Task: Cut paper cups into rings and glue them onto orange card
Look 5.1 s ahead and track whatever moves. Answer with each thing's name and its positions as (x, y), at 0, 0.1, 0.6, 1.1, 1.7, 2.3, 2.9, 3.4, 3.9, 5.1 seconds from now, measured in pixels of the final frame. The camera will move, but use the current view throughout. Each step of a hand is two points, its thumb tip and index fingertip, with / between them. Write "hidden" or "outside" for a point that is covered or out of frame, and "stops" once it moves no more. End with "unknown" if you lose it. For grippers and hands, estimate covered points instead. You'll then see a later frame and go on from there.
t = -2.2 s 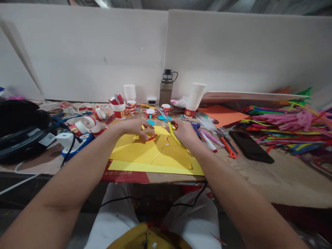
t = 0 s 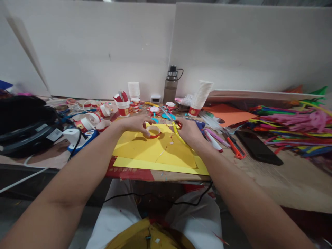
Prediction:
red and white paper cup ring: (153, 132) (152, 132) (153, 132) (153, 132) (153, 132) (155, 127) (166, 121) (168, 124) (151, 109) (148, 108)
scissors with yellow and red handles: (173, 122) (173, 122) (173, 122) (174, 121) (173, 122) (174, 120) (179, 114) (176, 116) (177, 119) (171, 122)
left hand: (150, 136)/(155, 124) (151, 136)/(155, 125) (150, 137)/(155, 126) (149, 137)/(156, 125) (149, 138)/(157, 124) (155, 133)/(159, 125) (167, 122)/(172, 118) (169, 124)/(168, 124) (159, 105)/(154, 104) (160, 105)/(153, 108)
right hand: (172, 126)/(173, 123) (172, 127)/(173, 123) (172, 127)/(172, 122) (172, 126)/(173, 122) (171, 126)/(173, 122) (170, 124)/(173, 121) (173, 121)/(173, 113) (173, 124)/(171, 113) (171, 121)/(172, 116) (169, 126)/(168, 120)

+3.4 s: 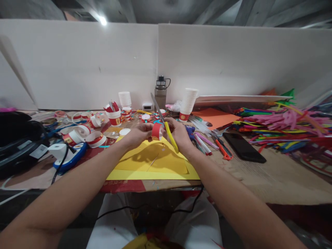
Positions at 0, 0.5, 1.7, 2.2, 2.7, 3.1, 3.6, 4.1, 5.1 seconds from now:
red and white paper cup ring: (157, 131) (139, 119) (136, 118) (136, 120) stops
scissors with yellow and red handles: (164, 123) (165, 126) (160, 129) stops
left hand: (158, 131)/(157, 131) (146, 114)/(142, 113) (147, 115)/(141, 117) (144, 115)/(140, 114) (145, 115)/(140, 116) (146, 115)/(141, 118) (144, 114)/(140, 119) (146, 117)/(142, 119) (144, 117)/(142, 122)
right hand: (162, 131)/(160, 121) (160, 128)/(161, 123) (159, 134)/(158, 127) stops

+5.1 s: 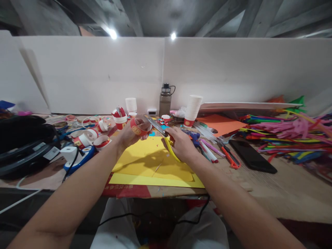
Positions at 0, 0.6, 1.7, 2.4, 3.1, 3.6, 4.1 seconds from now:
red and white paper cup ring: (141, 127) (142, 127) (143, 128) (141, 129) (136, 129) (135, 129) (146, 135)
left hand: (151, 123)/(149, 128) (152, 125)/(149, 130) (151, 123)/(150, 129) (151, 124)/(147, 131) (147, 126)/(145, 133) (147, 127)/(147, 133) (148, 134)/(150, 132)
right hand: (163, 140)/(163, 132) (164, 140)/(163, 133) (166, 140)/(165, 133) (166, 141)/(164, 134) (165, 143)/(162, 136) (166, 142)/(161, 135) (169, 136)/(169, 135)

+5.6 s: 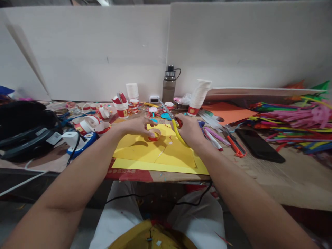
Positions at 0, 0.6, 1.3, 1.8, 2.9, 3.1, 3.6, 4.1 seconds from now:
red and white paper cup ring: (154, 135) (154, 136) (158, 130) (160, 124) (150, 113) (145, 110) stops
left hand: (154, 136)/(156, 126) (155, 140)/(157, 130) (157, 133)/(160, 127) (158, 114)/(162, 124) (159, 108)/(155, 110) (152, 102)/(148, 103) (155, 105)/(148, 107) (154, 106)/(149, 106)
right hand: (173, 124)/(172, 120) (172, 125)/(171, 121) (172, 123)/(171, 119) (169, 122)/(169, 115) (169, 119)/(169, 112) (165, 125)/(167, 120) stops

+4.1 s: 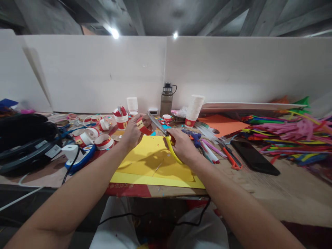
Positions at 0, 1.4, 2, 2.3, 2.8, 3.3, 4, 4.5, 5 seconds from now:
red and white paper cup ring: (144, 126) (143, 126) (142, 125) (140, 124) (138, 124) (154, 137) (151, 148) stops
scissors with yellow and red handles: (167, 135) (166, 135) (166, 135) (166, 136) (166, 136) (174, 128) stops
left hand: (152, 121)/(148, 120) (151, 119)/(149, 125) (149, 119)/(147, 120) (148, 119)/(147, 121) (150, 119)/(146, 124) (152, 137)/(151, 137) (153, 152)/(154, 140) (153, 153)/(154, 145) (153, 151)/(154, 141)
right hand: (165, 140)/(164, 134) (167, 141)/(163, 133) (166, 141)/(164, 133) (166, 142)/(164, 134) (167, 141)/(164, 134) (172, 133)/(172, 134) stops

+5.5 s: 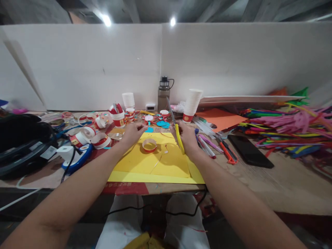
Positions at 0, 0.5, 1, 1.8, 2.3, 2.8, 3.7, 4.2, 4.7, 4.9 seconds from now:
scissors with yellow and red handles: (175, 124) (164, 133) (163, 137) (134, 126) (132, 130) (134, 131) (135, 132) (145, 128) (169, 125) (171, 125)
left hand: (147, 127)/(146, 131) (150, 129)/(148, 134) (148, 128)/(152, 135) (133, 115)/(135, 120) (131, 122)/(134, 125) (132, 122)/(135, 125) (133, 121)/(136, 124) (148, 122)/(150, 126) (152, 139)/(151, 136) (152, 141)/(152, 139)
right hand: (171, 127)/(171, 126) (163, 137)/(161, 135) (162, 143)/(162, 133) (166, 135)/(167, 127) (166, 152)/(165, 148) (150, 194)/(143, 183) (148, 152)/(144, 156) (150, 143)/(149, 124) (162, 129)/(163, 124) (164, 131)/(163, 123)

